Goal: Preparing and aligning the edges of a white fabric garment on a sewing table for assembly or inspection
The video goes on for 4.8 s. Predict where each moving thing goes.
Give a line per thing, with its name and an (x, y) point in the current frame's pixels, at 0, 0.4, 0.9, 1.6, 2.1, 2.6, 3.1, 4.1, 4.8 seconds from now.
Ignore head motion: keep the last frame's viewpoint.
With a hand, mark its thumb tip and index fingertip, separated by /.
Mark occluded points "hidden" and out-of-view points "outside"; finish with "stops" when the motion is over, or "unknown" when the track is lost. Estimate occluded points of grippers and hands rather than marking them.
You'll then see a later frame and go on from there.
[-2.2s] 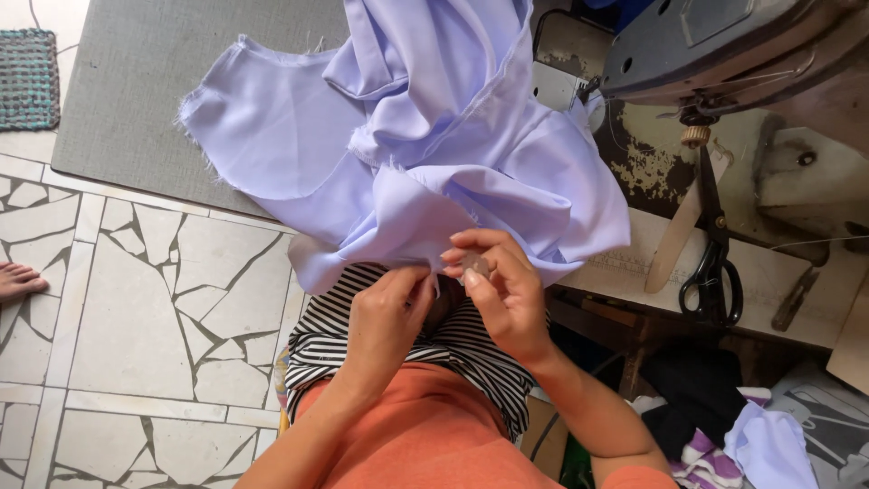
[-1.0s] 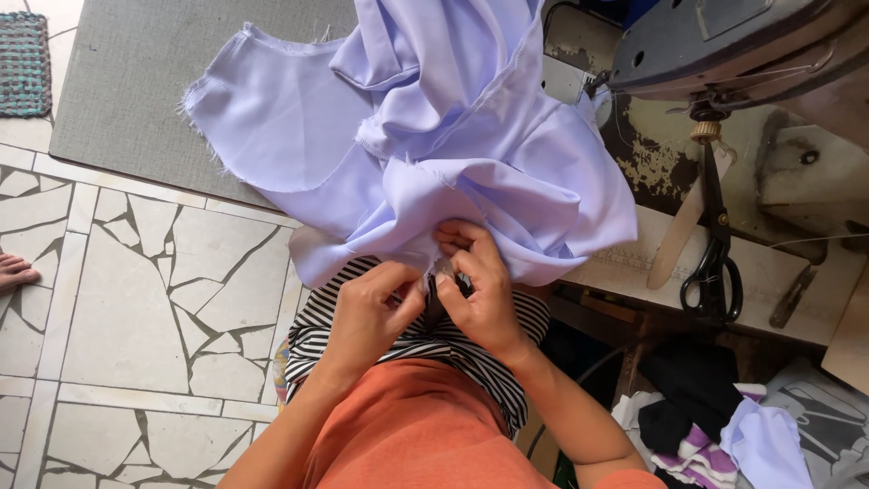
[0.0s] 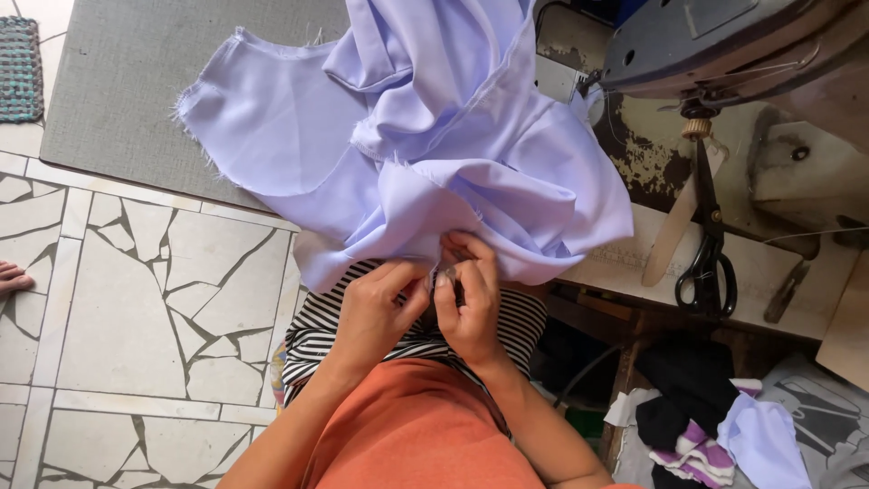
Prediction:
large lavender garment: (422, 143) (424, 142) (422, 142) (420, 142) (420, 142) (418, 141) (413, 140) (411, 136) (424, 107)
small metal razor blade: (444, 276) (442, 273) (437, 271) (429, 277) (428, 264) (408, 273) (393, 275) (383, 272) (518, 219)
narrow lavender fabric strip: hidden hidden hidden hidden hidden hidden (367, 303) (343, 322) (386, 312)
left hand: (427, 274)/(427, 282) (427, 277)/(423, 288) (411, 284)/(411, 295) (375, 289)/(376, 292) (407, 267)/(403, 272) (390, 274)/(394, 280) (348, 297)/(353, 299) (303, 312)/(309, 316) outside
right hand: (441, 273)/(445, 285) (441, 270)/(445, 282) (432, 272)/(440, 283) (423, 277)/(432, 286) (425, 265)/(423, 272) (406, 269)/(409, 279) (396, 276)/(401, 284) (386, 280)/(387, 282) (512, 232)/(510, 243)

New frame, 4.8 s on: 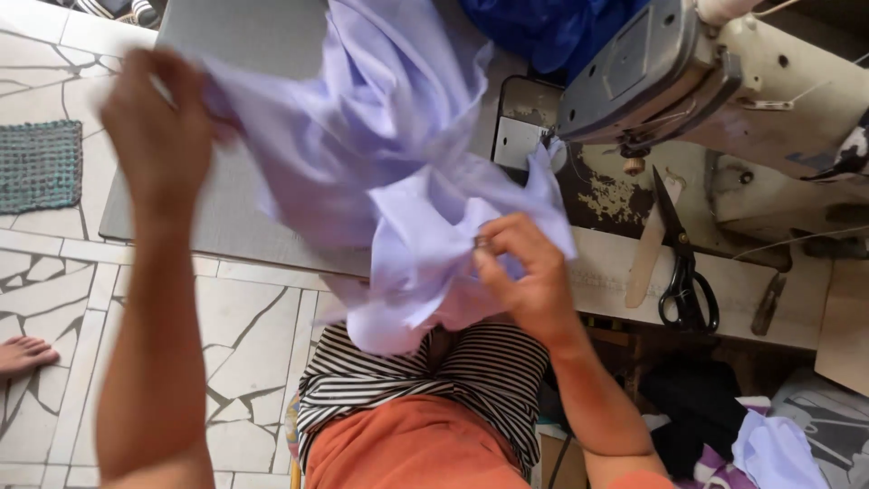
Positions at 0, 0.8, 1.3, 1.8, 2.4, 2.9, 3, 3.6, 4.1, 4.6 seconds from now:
large lavender garment: (401, 163) (357, 130) (399, 82) (445, 136) (428, 139) (388, 157) (393, 154) (386, 107) (392, 100) (361, 115)
small metal razor blade: (482, 243) (561, 321) (575, 274) (586, 236) (613, 243) (620, 245) (622, 239) (576, 244) (532, 258) (491, 272)
narrow lavender fabric strip: (380, 330) hidden hidden (476, 300) (508, 301) (472, 318) (430, 336) (463, 181) (460, 187) (446, 208)
right hand: (479, 253)/(479, 263) (559, 329)/(574, 346) (467, 341)/(470, 343) (576, 241)/(577, 258) (608, 249)/(592, 239) (611, 249)/(605, 264) (615, 246)/(609, 258) (566, 242)/(552, 236) (560, 273)/(541, 267) (488, 272)/(496, 281)

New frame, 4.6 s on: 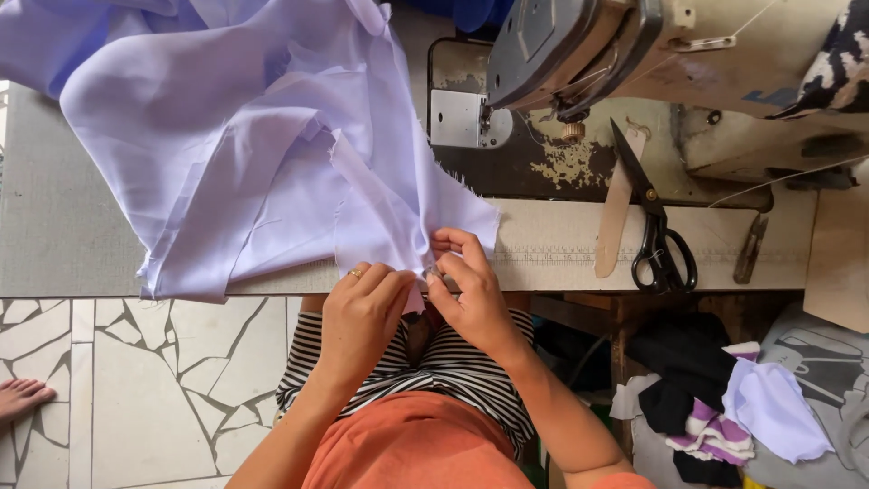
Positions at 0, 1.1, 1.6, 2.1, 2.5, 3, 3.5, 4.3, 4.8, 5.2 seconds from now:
small metal razor blade: (432, 273) (420, 268) (411, 271) (419, 271) (410, 271) (407, 273) (399, 274) (430, 273) (410, 265) (405, 265)
narrow lavender fabric strip: (369, 211) (359, 217) (356, 219) (355, 220) (354, 220) (352, 221) (347, 219) (347, 216) (349, 208) (347, 207)
left hand: (409, 277)/(408, 284) (382, 285)/(384, 285) (377, 291)/(382, 291) (407, 294)/(390, 280) (385, 279)/(380, 284) (390, 279)/(380, 289) (363, 279)/(358, 289) (397, 296)/(369, 276) (393, 271)/(385, 276) (390, 273)/(386, 275)
right hand: (428, 274)/(440, 281) (416, 272)/(423, 284) (407, 274)/(414, 284) (416, 272)/(423, 286) (409, 278)/(415, 288) (407, 278)/(411, 287) (397, 279)/(404, 289) (423, 276)/(434, 288) (408, 269)/(415, 281) (402, 272)/(411, 286)

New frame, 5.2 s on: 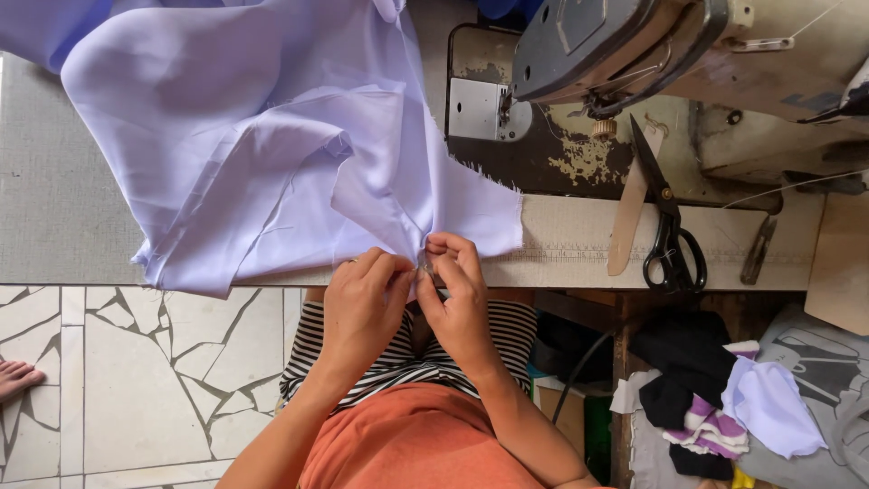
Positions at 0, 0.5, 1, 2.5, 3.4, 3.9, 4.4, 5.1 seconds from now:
large lavender garment: (261, 115) (259, 116) (260, 118) (270, 124) (284, 128) (285, 142) (282, 140) (277, 142)
small metal razor blade: (425, 262) (415, 265) (438, 275) (410, 286) (435, 281) (413, 278) (384, 275) (362, 280)
narrow lavender fabric strip: (368, 201) (360, 208) (366, 220) (360, 234) (329, 260) (286, 264) (274, 253) (265, 253)
left hand: (411, 270)/(406, 272) (385, 272)/(382, 277) (368, 277)/(371, 261) (370, 298)/(370, 300) (294, 266)/(285, 252) (399, 284)/(374, 287) (364, 276)/(359, 284) (328, 291)/(329, 299)
right hand: (422, 269)/(431, 284) (412, 269)/(421, 282) (430, 279)/(436, 289) (405, 290)/(414, 299) (427, 285)/(438, 300) (405, 286)/(406, 295) (382, 281)/(392, 288) (361, 287)/(374, 297)

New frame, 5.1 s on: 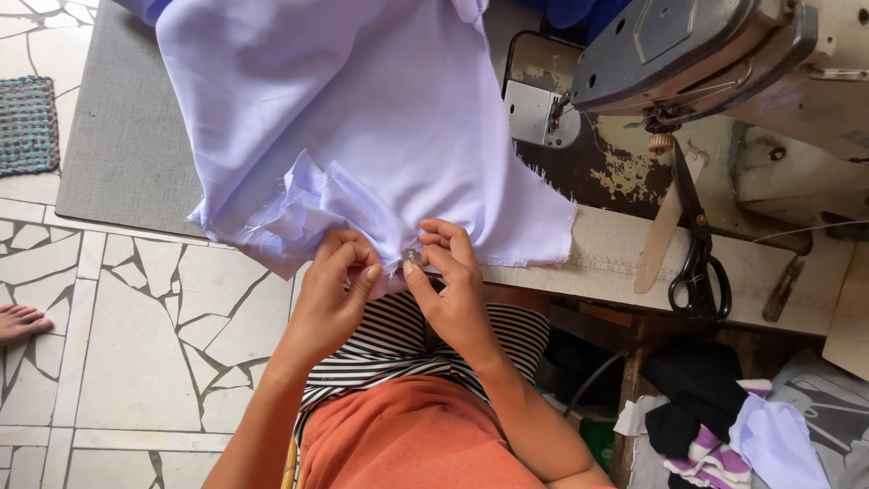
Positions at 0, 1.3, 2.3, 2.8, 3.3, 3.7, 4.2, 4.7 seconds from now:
small metal razor blade: (410, 257) (393, 266) (406, 275) (390, 271) (380, 277) (372, 286) (387, 286) (384, 266)
narrow lavender fabric strip: (323, 217) (315, 221) (327, 235) (323, 237) (321, 249) (314, 260) (319, 251) (324, 252)
left hand: (377, 263)/(375, 271) (369, 260)/(371, 263) (381, 272)/(369, 270) (372, 276)/(371, 281) (341, 294)/(343, 298) (297, 298)/(294, 300) (364, 281)/(359, 280) (357, 282)/(360, 284)
right hand: (409, 263)/(419, 275) (392, 266)/(398, 277) (399, 281)/(399, 288) (388, 276)/(394, 284) (376, 283)/(388, 292) (369, 294)/(379, 300) (387, 293)/(394, 304) (378, 269)/(388, 276)

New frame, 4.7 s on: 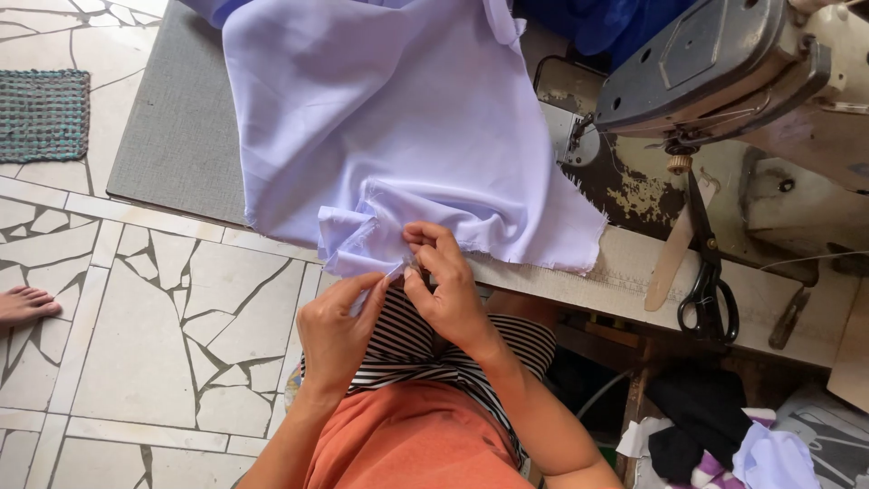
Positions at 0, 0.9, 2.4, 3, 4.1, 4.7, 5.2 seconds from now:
large lavender garment: (390, 120) (378, 130) (372, 129) (369, 131) (360, 150) (364, 141) (402, 107)
small metal razor blade: (411, 265) (402, 273) (398, 259) (385, 277) (361, 301) hidden hidden
narrow lavender fabric strip: (356, 247) (346, 265) (328, 267) (329, 271) (312, 303) (310, 296) (203, 317)
left hand: (385, 278)/(387, 281) (345, 303)/(346, 299) (397, 284)/(373, 268) (370, 292)/(366, 298) (327, 336)/(321, 351) (271, 349)/(268, 355) (209, 340)/(210, 335)
right hand: (406, 267)/(414, 274) (399, 277)/(409, 290) (395, 270)/(408, 278) (385, 285)/(398, 285) (364, 309)/(376, 316) (373, 290)/(376, 287) (572, 232)/(564, 227)

